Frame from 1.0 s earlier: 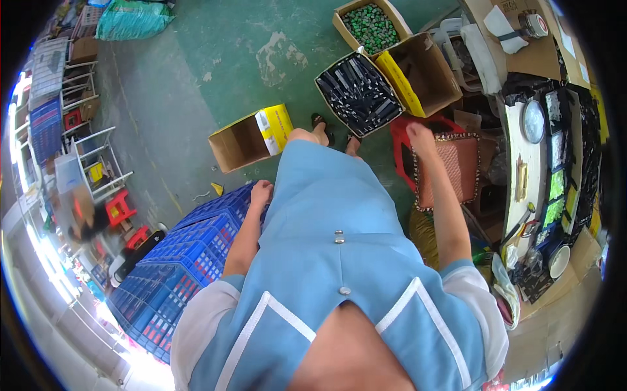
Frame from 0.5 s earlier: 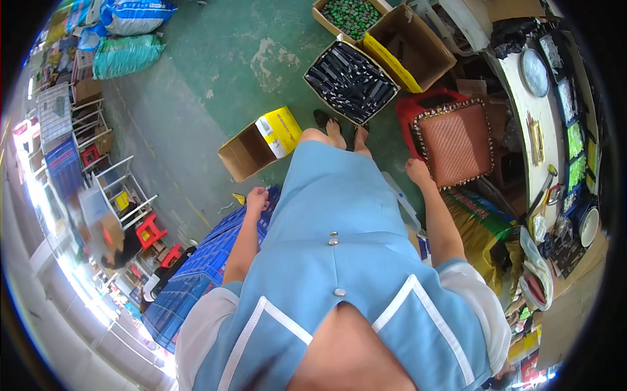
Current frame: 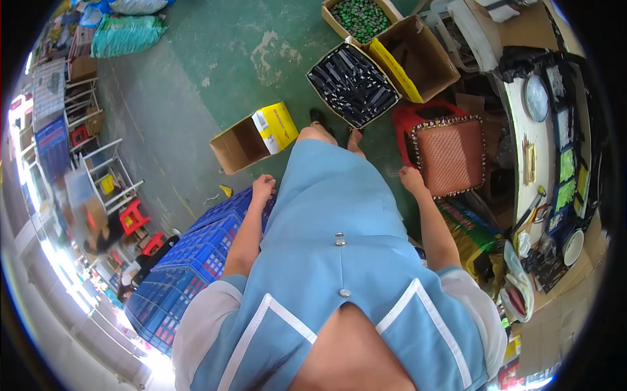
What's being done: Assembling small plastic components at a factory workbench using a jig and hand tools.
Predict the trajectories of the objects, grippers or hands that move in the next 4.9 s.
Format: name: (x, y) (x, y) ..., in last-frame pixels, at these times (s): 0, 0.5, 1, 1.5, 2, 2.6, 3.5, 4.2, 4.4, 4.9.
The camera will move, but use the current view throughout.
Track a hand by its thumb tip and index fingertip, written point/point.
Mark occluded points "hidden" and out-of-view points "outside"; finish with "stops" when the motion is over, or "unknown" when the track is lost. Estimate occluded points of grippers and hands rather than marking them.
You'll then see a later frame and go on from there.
orange fabric bundle: hidden hidden hidden hidden (390, 299) (390, 299) (397, 294) (384, 279) (380, 278) (384, 285)
left hand: (274, 181)/(273, 179) (275, 191)/(273, 189) (278, 127)/(278, 125) (283, 109)/(283, 108) (305, 93)/(305, 91) (365, 106)/(366, 106) (375, 158)/(377, 153) (363, 161)/(363, 155) (373, 160)/(373, 153) (382, 149)/(384, 145)
right hand: (401, 171)/(402, 172) (398, 161)/(400, 163) (415, 146)/(413, 147) (512, 163)/(512, 157) (464, 208)/(465, 204) (340, 237)/(339, 234) (387, 288)/(392, 291) (384, 273)/(386, 271) (381, 272)/(382, 270) (348, 273)/(349, 273)

